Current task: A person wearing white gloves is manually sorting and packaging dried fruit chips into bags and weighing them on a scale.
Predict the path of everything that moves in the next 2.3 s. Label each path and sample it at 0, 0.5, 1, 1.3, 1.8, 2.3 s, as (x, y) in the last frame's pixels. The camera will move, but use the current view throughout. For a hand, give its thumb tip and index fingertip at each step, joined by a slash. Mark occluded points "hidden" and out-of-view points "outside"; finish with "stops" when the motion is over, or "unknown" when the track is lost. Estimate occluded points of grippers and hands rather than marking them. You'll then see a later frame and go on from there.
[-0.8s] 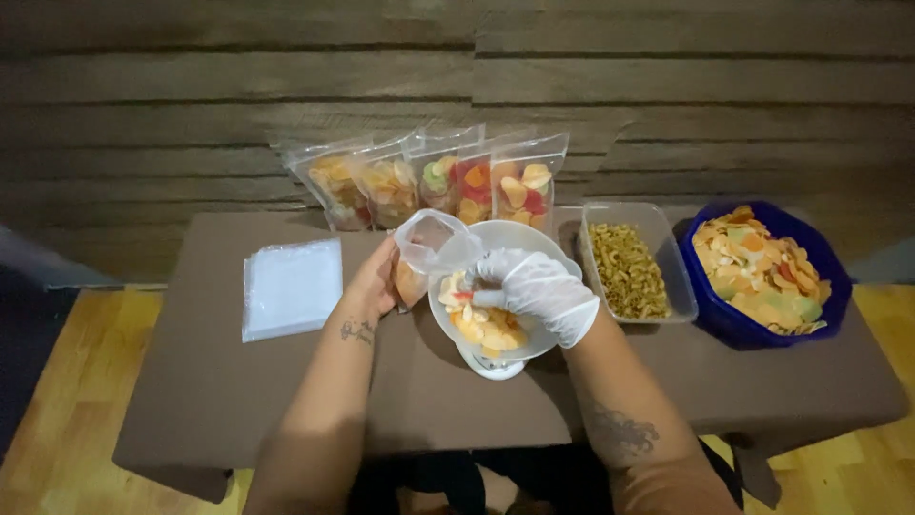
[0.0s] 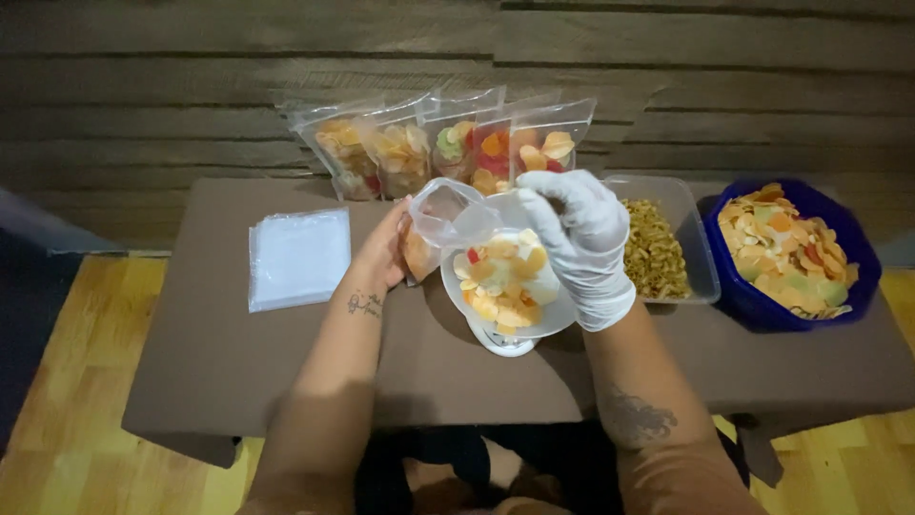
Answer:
partly filled clear zip pouch: (440, 229) (433, 226) (424, 227) (430, 224) (414, 225) (428, 238)
right hand: (513, 195)/(519, 178) (508, 203)/(509, 175) (504, 267)/(516, 247) (504, 261)/(516, 248) (511, 220)/(509, 207) (479, 231)/(470, 212)

